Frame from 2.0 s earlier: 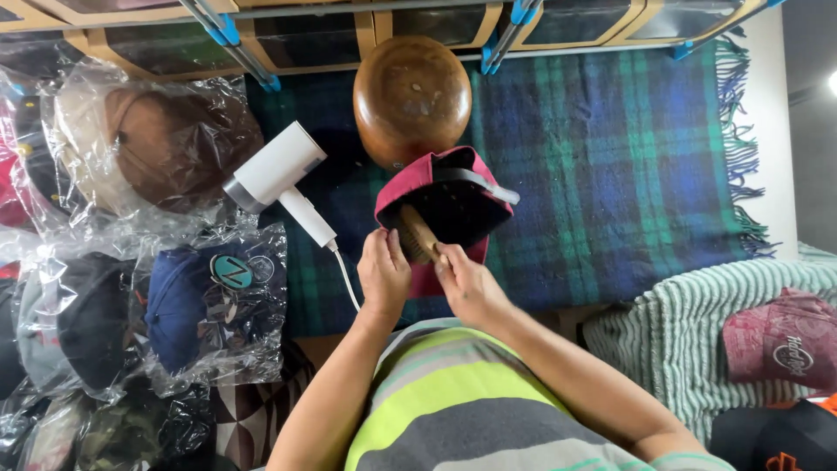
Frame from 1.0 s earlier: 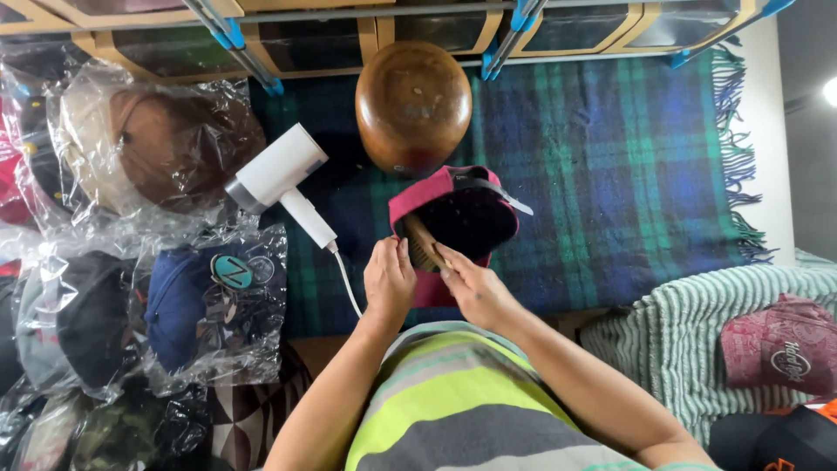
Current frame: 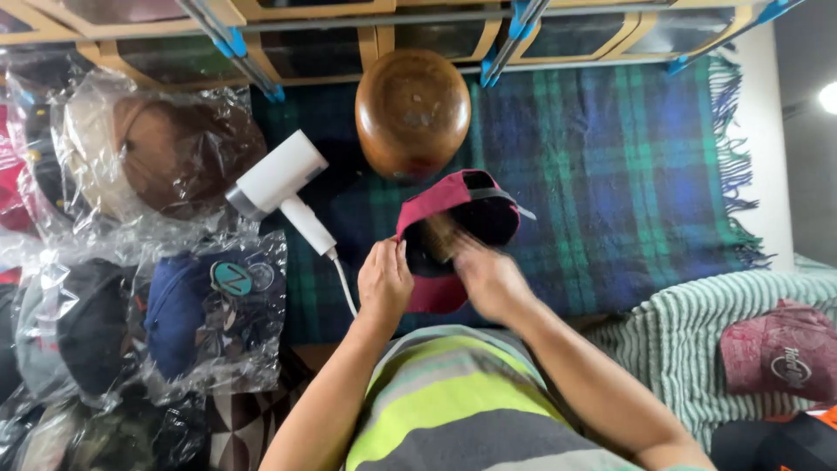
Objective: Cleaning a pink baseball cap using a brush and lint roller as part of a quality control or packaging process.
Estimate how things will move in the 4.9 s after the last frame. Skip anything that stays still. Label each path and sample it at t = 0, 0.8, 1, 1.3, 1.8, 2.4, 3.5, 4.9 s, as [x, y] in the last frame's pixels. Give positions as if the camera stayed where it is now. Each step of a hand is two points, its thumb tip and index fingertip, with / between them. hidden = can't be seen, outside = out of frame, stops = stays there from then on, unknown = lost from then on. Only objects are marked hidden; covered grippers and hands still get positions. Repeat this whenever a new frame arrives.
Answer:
pink baseball cap: [452, 233] [438, 232] [438, 235] [442, 223] [406, 216] [423, 222] [408, 222] [410, 216]
wooden brush: [445, 239] [472, 229] [468, 228] [480, 221] [439, 235] [416, 244] [451, 254] [420, 281]
left hand: [401, 243]/[399, 246] [395, 214]/[387, 220] [403, 208]/[397, 212] [413, 205]/[401, 191] [369, 234]/[369, 226] [378, 225]/[379, 219] [363, 210]/[352, 193] [395, 155]/[404, 126]
right hand: [453, 257]/[439, 241] [469, 263]/[489, 239] [454, 269]/[483, 236] [454, 260]/[476, 231] [460, 259]/[456, 243] [441, 281]/[432, 257] [471, 285]/[469, 266] [441, 291]/[431, 287]

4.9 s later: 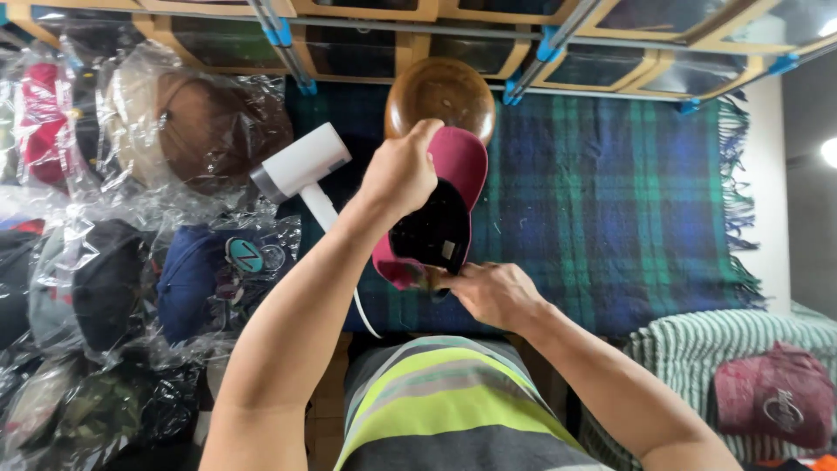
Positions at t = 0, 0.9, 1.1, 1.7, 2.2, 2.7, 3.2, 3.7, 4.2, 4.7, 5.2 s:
pink baseball cap: [434, 212] [446, 210] [441, 226] [449, 217] [451, 211] [433, 207] [447, 226] [459, 226] [436, 232] [463, 218] [447, 224]
wooden brush: [434, 277] [458, 273] [462, 217] [467, 226] [517, 233] [481, 267] [493, 226] [458, 224] [480, 228] [441, 231] [470, 221]
left hand: [429, 152]/[440, 127] [441, 153]/[458, 127] [443, 152]/[458, 130] [450, 153]/[466, 130] [401, 179]/[393, 150] [376, 181]/[365, 152] [397, 254]/[383, 230] [407, 261]/[397, 240] [391, 265]/[385, 258] [406, 259]/[398, 242] [395, 260]/[390, 249]
right hand: [453, 289]/[443, 284] [473, 287]/[470, 287] [488, 244]/[486, 247] [503, 252]/[501, 259] [541, 269]/[541, 251] [515, 285]/[506, 267] [510, 261]/[504, 241] [468, 260]/[470, 243] [487, 251]/[487, 243] [452, 259]/[450, 247] [480, 254]/[482, 242]

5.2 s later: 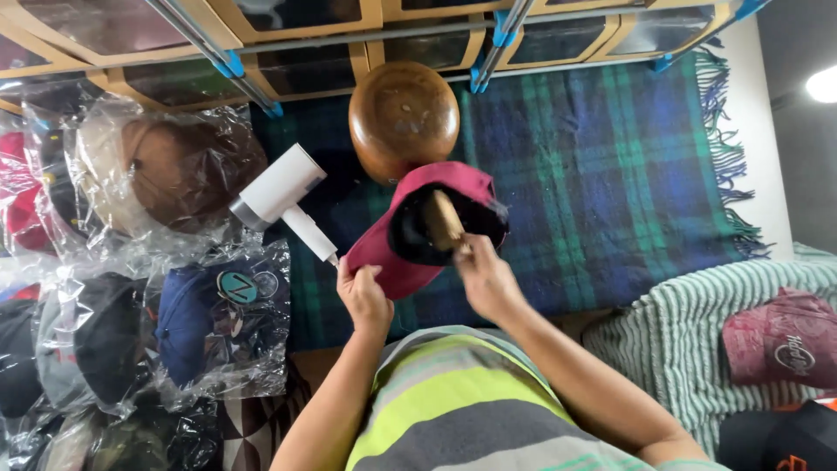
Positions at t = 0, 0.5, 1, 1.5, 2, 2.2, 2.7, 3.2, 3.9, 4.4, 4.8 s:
pink baseball cap: [425, 228] [404, 227] [407, 210] [423, 215] [424, 218] [425, 209] [417, 210] [415, 207] [417, 210] stops
wooden brush: [447, 221] [452, 240] [451, 235] [450, 217] [423, 260] [434, 272] [447, 203] [419, 270] [444, 204] [422, 283] [416, 236]
left hand: [379, 271]/[372, 261] [362, 246]/[358, 235] [354, 203]/[340, 178] [409, 153]/[430, 126] [417, 153]/[437, 133] [414, 140]/[436, 127] [410, 136]/[430, 127] [407, 143]/[422, 138] [408, 140]/[430, 126] [398, 146]/[418, 128] [397, 148]/[416, 124]
right hand: [462, 252]/[462, 240] [472, 264]/[469, 251] [470, 260]/[468, 248] [486, 244]/[466, 229] [457, 276]/[457, 278] [459, 290]/[462, 300] [478, 233]/[465, 219] [451, 282]/[449, 282] [471, 237]/[472, 242] [455, 283]/[452, 279] [444, 255]/[431, 251]

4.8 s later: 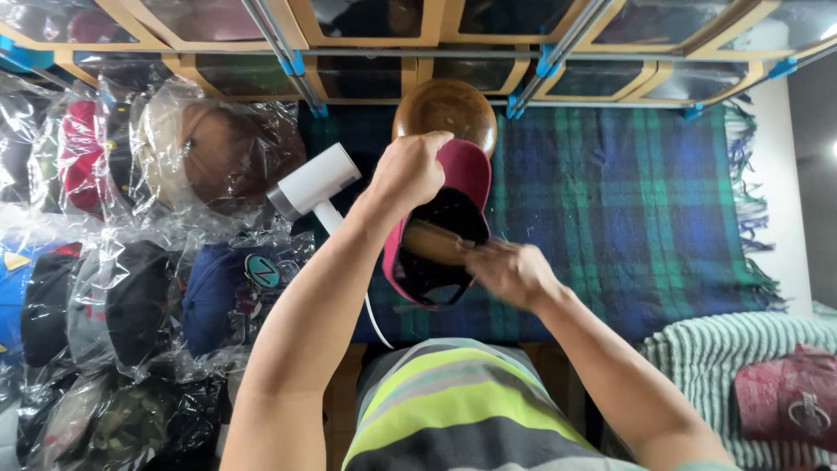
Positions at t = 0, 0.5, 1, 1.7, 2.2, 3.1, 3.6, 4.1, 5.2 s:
pink baseball cap: [441, 222] [437, 226] [439, 238] [475, 250] [444, 261] [457, 205] [433, 237] [436, 224] [417, 219]
wooden brush: [441, 245] [474, 232] [498, 230] [427, 258] [454, 217] [431, 230] [475, 240] [453, 253] [520, 255]
left hand: [433, 159]/[453, 139] [381, 223]/[373, 210] [387, 280]/[372, 278] [419, 284]/[419, 265] [395, 279]/[399, 260] [412, 278]/[407, 265] [388, 254]/[387, 238] [406, 183]/[415, 151] [384, 185]/[394, 160]
right hand: [466, 266]/[454, 260] [494, 270]/[490, 253] [511, 263]/[514, 251] [453, 274]/[447, 263] [473, 249]/[478, 229] [443, 257]/[437, 254] [493, 260]/[492, 254] [487, 275]/[471, 259] [537, 291]/[534, 270]

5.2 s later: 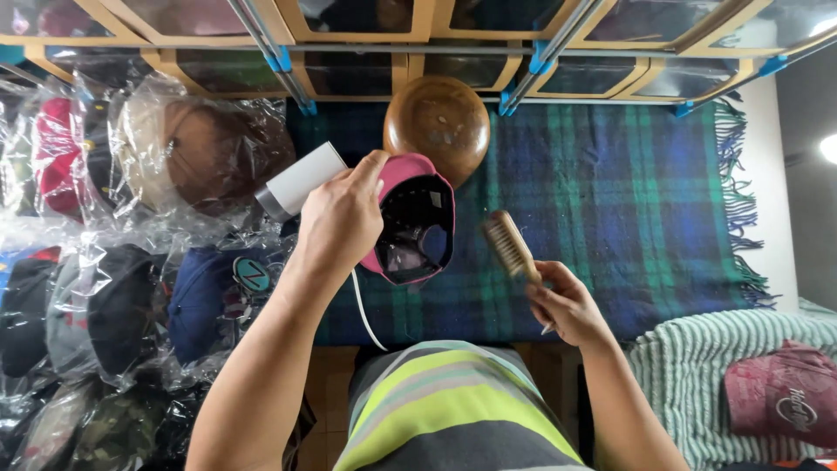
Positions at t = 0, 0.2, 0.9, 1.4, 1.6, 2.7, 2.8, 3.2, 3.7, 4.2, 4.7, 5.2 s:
pink baseball cap: [411, 218] [411, 225] [434, 222] [457, 177] [453, 171] [435, 151] [435, 143] [435, 175] [428, 225] [429, 232] [426, 230] [430, 245]
left hand: [376, 184]/[387, 158] [385, 191]/[388, 173] [401, 317]/[422, 301] [422, 180]/[418, 183] [414, 165]/[415, 170] [388, 89]/[398, 89] [376, 85]/[384, 85] [375, 137]/[380, 128] [373, 196]/[375, 175] [385, 259]/[380, 243] [362, 206]/[371, 191] [377, 199]/[378, 179]
right hand: [532, 289]/[529, 268] [508, 279]/[515, 269] [494, 177]/[479, 153] [479, 131]/[473, 103] [483, 125]/[479, 97] [473, 102]/[468, 93] [485, 86]/[476, 88] [479, 118]/[470, 113] [475, 190]/[468, 171] [466, 262]/[472, 243] [488, 196]/[467, 196] [488, 202]/[478, 185]

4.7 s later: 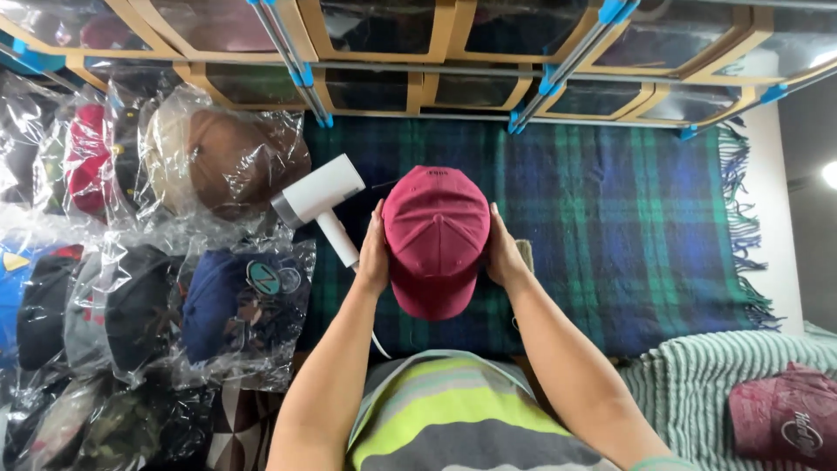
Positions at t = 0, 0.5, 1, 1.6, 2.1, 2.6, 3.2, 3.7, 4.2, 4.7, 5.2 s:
pink baseball cap: [435, 239] [440, 254] [439, 251] [440, 256] [444, 252] [443, 257] [441, 258] [444, 256] stops
wooden brush: [526, 259] [526, 259] [526, 259] [526, 259] [522, 270] [527, 234] [466, 216] [500, 216] [504, 213] [514, 237] [478, 202]
left hand: [376, 214]/[384, 200] [391, 207]/[392, 188] [421, 172]/[432, 182] [423, 176]/[431, 186] [405, 220]/[393, 200] [464, 190]/[466, 183] [446, 179]/[452, 185] [426, 188]/[423, 177] [419, 206]/[412, 187] stops
right hand: [497, 208]/[476, 208] [498, 213]/[488, 198] [449, 175]/[439, 184] [458, 180]/[449, 187] [520, 296]/[535, 283] [525, 260]/[528, 254] [502, 255]/[492, 229] [519, 258]/[514, 240] [524, 245]/[516, 228] [520, 278]/[525, 258] [494, 237]/[491, 222]

